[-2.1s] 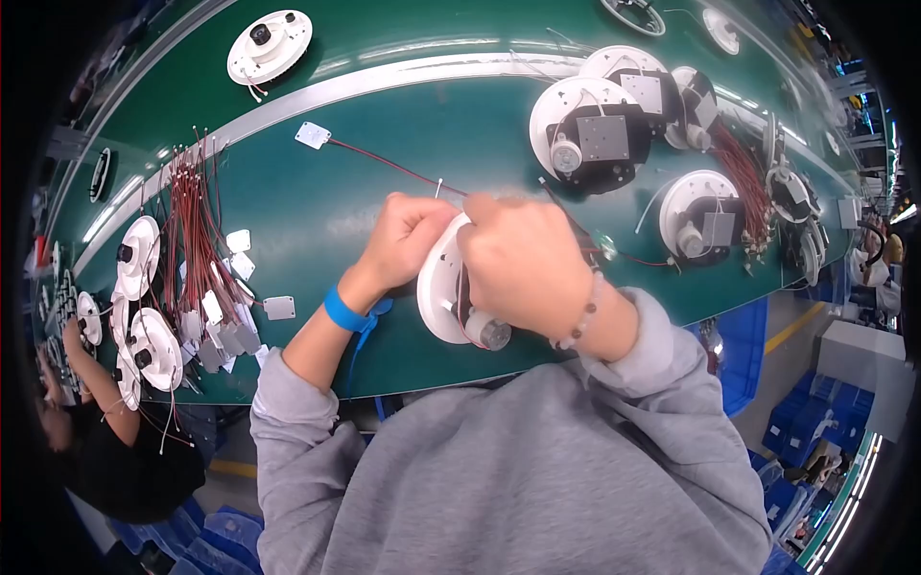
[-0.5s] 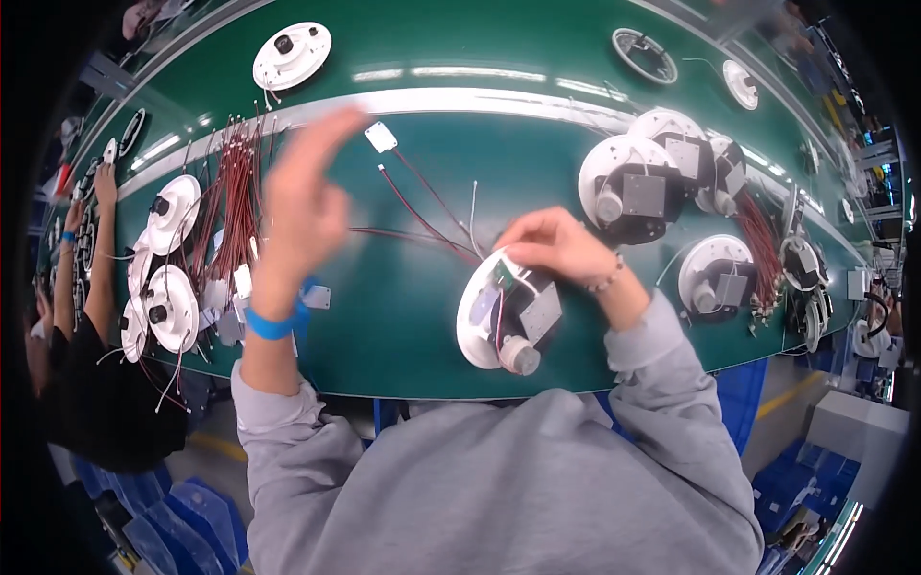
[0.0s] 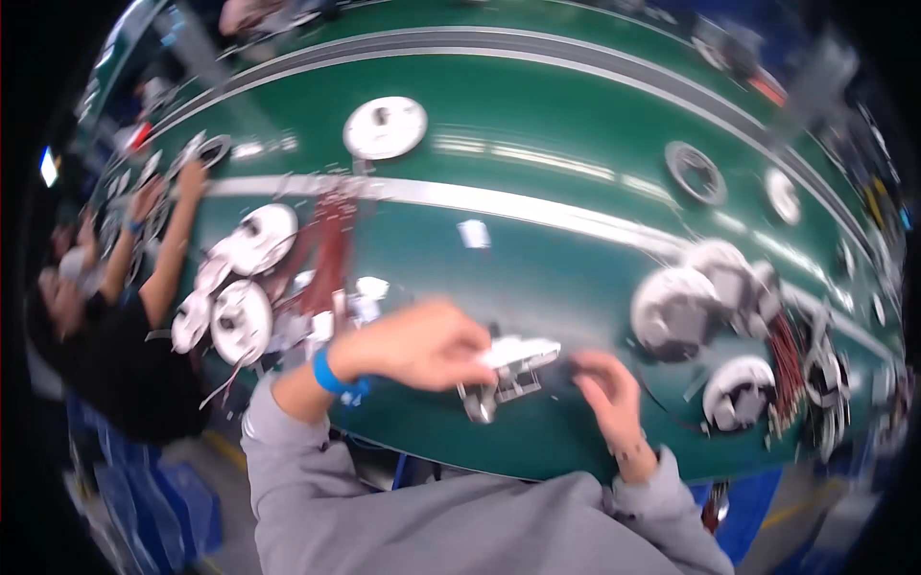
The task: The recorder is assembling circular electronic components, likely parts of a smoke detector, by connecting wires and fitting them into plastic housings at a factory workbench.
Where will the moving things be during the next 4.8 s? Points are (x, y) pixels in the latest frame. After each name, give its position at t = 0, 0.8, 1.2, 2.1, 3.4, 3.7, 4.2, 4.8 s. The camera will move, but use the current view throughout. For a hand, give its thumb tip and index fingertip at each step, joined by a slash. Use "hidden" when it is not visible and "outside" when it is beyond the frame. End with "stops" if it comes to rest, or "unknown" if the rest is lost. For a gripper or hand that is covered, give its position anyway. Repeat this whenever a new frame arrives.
round white housing with motor: (507, 369) (218, 214) (193, 233) stops
round white housing with motor: (384, 128) (384, 128) (355, 128) (597, 422) (568, 384) (550, 399) stops
red wire with white board: (479, 266) (479, 266) (479, 266) (479, 266) (531, 249) (550, 250) (553, 254) (593, 317)
red wire with green board: (659, 402) (659, 402) (659, 402) (659, 402) hidden hidden (684, 391) (635, 383)
left hand: (491, 377)/(478, 365) (251, 192)/(247, 190) (346, 131)/(345, 153) (589, 479)/(684, 429) (515, 269)/(501, 264) (523, 286)/(524, 270) (521, 293)/(527, 269) (553, 353)/(577, 324)
right hand: (580, 382)/(578, 359) (564, 437)/(568, 434) (562, 442)/(562, 431) (577, 455)/(572, 438) (603, 298)/(582, 320) (653, 357)/(660, 332) (673, 404)/(680, 381) (658, 365)/(645, 370)

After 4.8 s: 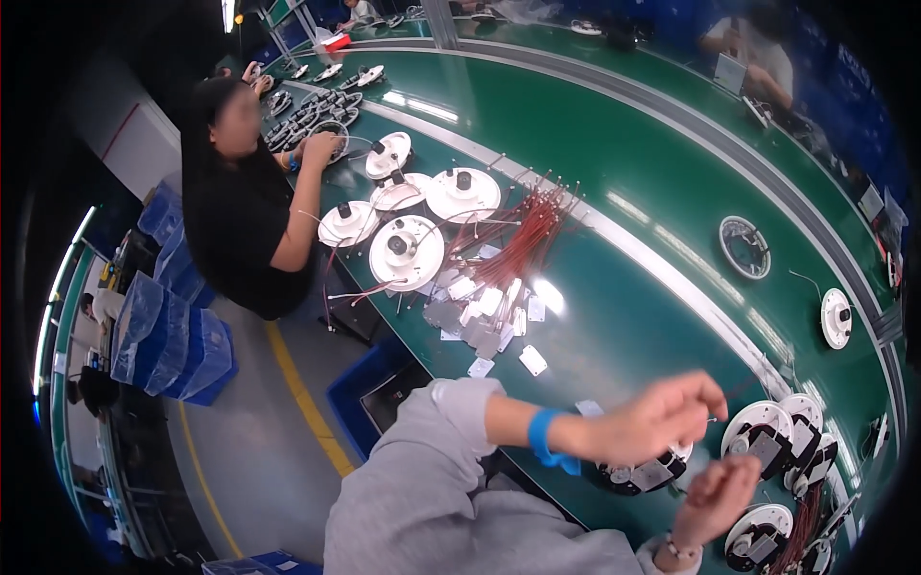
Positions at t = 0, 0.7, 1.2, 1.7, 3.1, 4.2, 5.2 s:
round white housing with motor: (645, 469) (645, 469) (645, 469) (631, 455) (638, 456) (646, 453) (648, 450)
red wire with white board: (712, 410) (726, 407) (759, 475) (715, 465) (668, 439) (669, 431) (646, 422)
red wire with green board: (708, 479) (668, 453) (741, 490) (701, 473) (659, 447) (660, 439) (634, 428)
left hand: (708, 413)/(726, 401) (710, 433)/(680, 458) (682, 417)/(715, 434) (689, 410)/(685, 422) (657, 422)/(656, 422) (659, 419)/(656, 422) (656, 414)/(655, 430)
right hand: (743, 466)/(732, 466) (728, 400)/(693, 389) (781, 518)/(779, 515) (713, 482)/(717, 473) (676, 447)/(676, 451) (672, 439)/(679, 437) (669, 443)/(670, 430)

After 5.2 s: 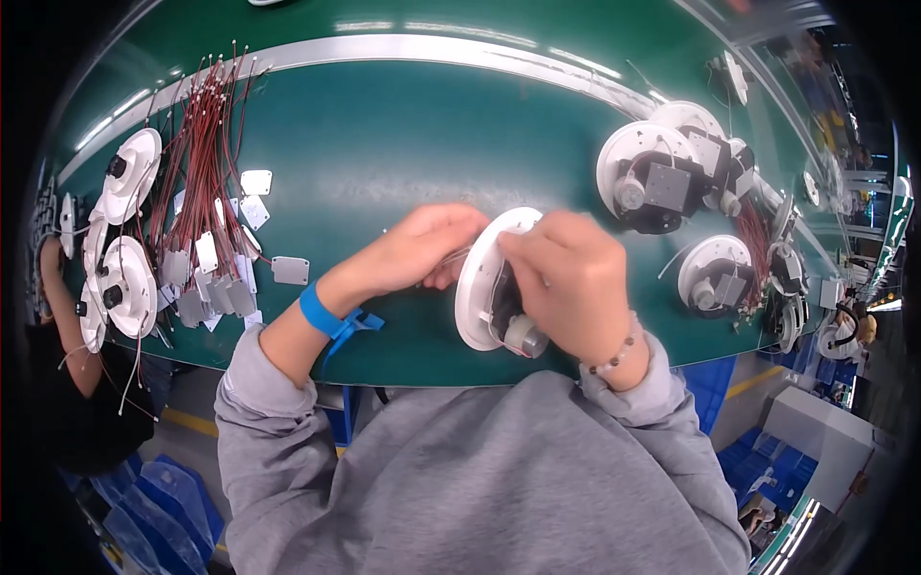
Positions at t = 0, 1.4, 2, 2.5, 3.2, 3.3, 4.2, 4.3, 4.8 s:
round white housing with motor: (501, 282) (476, 294) (499, 279) (503, 285) (530, 279) (526, 277) (229, 139) (113, 78) hidden
red wire with white board: (468, 250) (419, 220) (455, 206) (543, 240) (525, 240) (519, 242) hidden hidden hidden
red wire with green board: (468, 253) (425, 224) (460, 210) (548, 237) (521, 242) (514, 245) hidden hidden hidden
left hand: (480, 223)/(496, 239) (312, 181)/(319, 175) (347, 161)/(358, 158) (412, 241)/(443, 168) (480, 265)/(499, 241) (479, 265)/(500, 243) (202, 217)/(202, 198) (103, 138)/(100, 142) unknown
right hand: (524, 250)/(511, 238) (493, 229)/(470, 228) (532, 320)/(541, 266) (587, 276)/(591, 259) (566, 204)/(552, 153) (559, 193)/(538, 154) (517, 371)/(512, 330) (504, 353)/(496, 320) (471, 332)/(464, 319)

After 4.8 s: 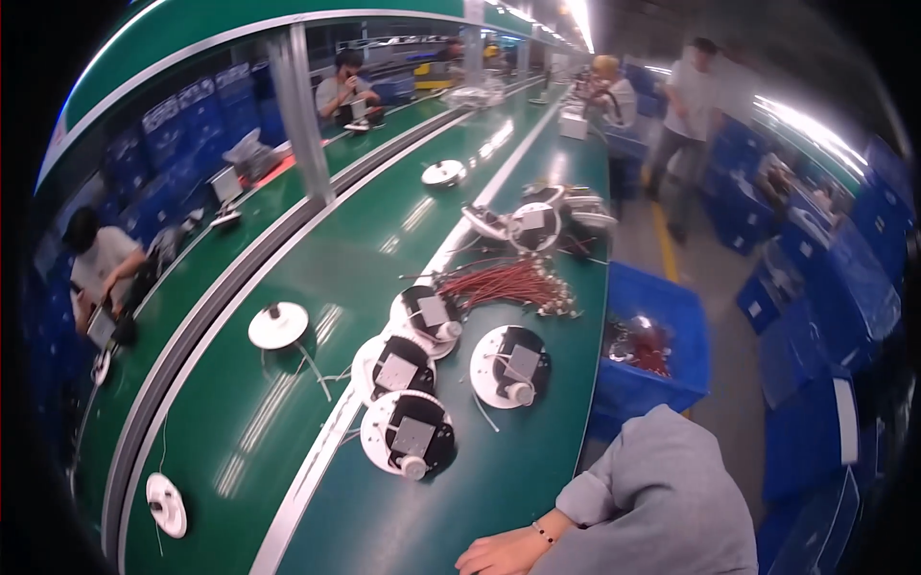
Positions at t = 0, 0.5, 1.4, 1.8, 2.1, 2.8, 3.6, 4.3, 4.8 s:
round white housing with motor: (166, 505) (163, 504) (160, 503) (157, 521) (165, 515) (432, 566) (478, 574) stops
right hand: outside (500, 564)/(491, 568) (541, 526)/(528, 531) (546, 519)/(536, 523) (531, 524)/(521, 531) (396, 542)/(400, 550) (400, 561)/(414, 573) (414, 562)/outside (433, 536)/(428, 540)

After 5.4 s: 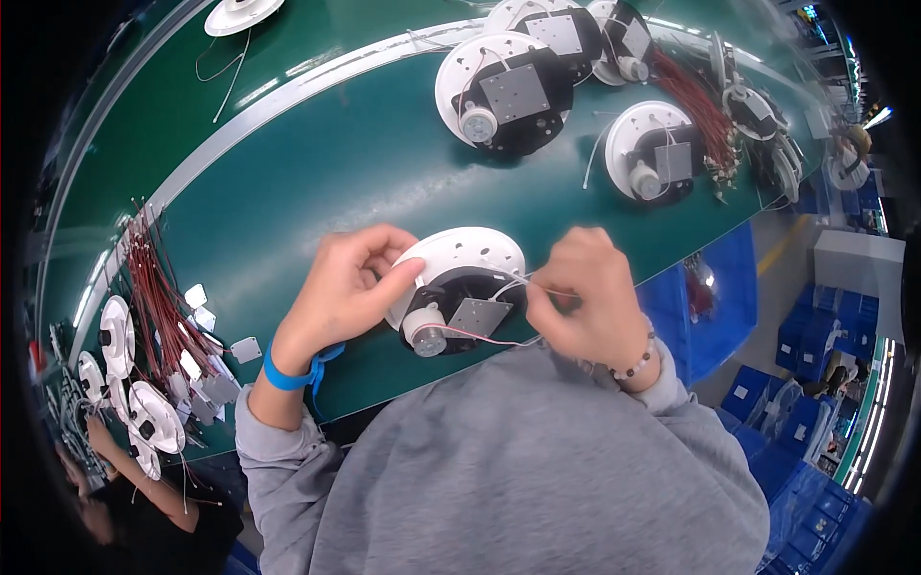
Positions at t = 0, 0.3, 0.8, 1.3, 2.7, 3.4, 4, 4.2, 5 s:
round white housing with motor: (458, 290) (460, 292) (444, 304) (430, 306) (329, 146) stops
round white housing with motor: (242, 13) (242, 13) (242, 13) (242, 13) (162, 73) (148, 250) (312, 326) (335, 275) (385, 337)
left hand: (416, 265)/(416, 258) (421, 268)/(420, 257) (444, 254)/(464, 232) (441, 259)/(458, 254) (183, 94)/(179, 81) (152, 212)/(169, 201) (298, 239)/(312, 232) (289, 234)/(306, 236) (319, 298)/(253, 270)
right hand: (546, 293)/(550, 297) (546, 278)/(551, 286) (494, 265)/(506, 271) (462, 264)/(470, 256) (376, 99)/(376, 94) (331, 226)/(297, 212) (333, 340)/(330, 318) (351, 430)/(345, 405) (283, 246)/(267, 263)

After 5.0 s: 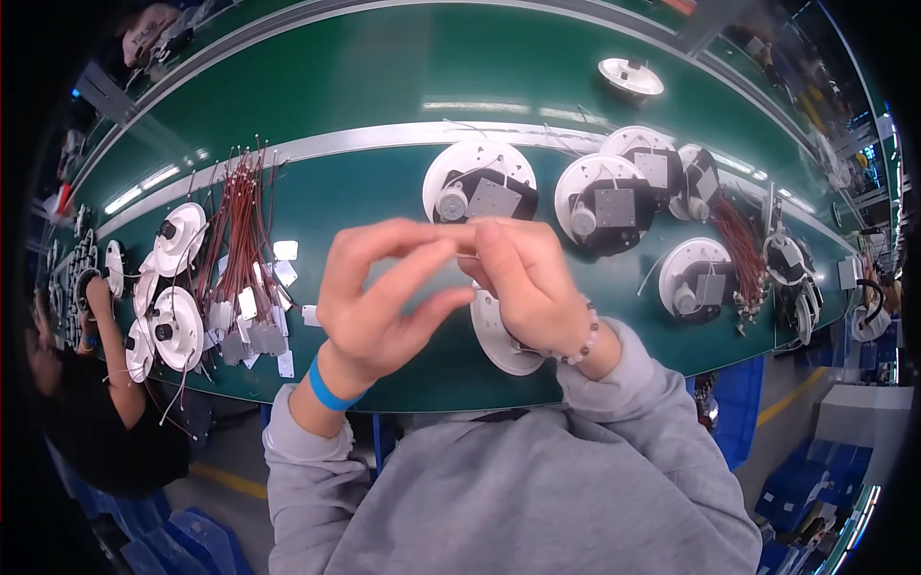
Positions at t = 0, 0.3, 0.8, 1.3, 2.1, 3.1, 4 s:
round white housing with motor: (507, 328) (507, 328) (507, 328) (517, 309) (509, 311) stops
left hand: (462, 286)/(445, 238) (484, 265)/(477, 233) (461, 250)/(458, 240) (485, 329)/(478, 304) (486, 301)/(499, 277) (481, 293)/(498, 281) (488, 287)/(502, 271)
right hand: (470, 236)/(434, 243) (491, 228)/(440, 202) (500, 252)/(481, 240) (539, 305)/(534, 305) (522, 292)/(522, 294) (525, 285)/(518, 277) (517, 281)/(516, 275)

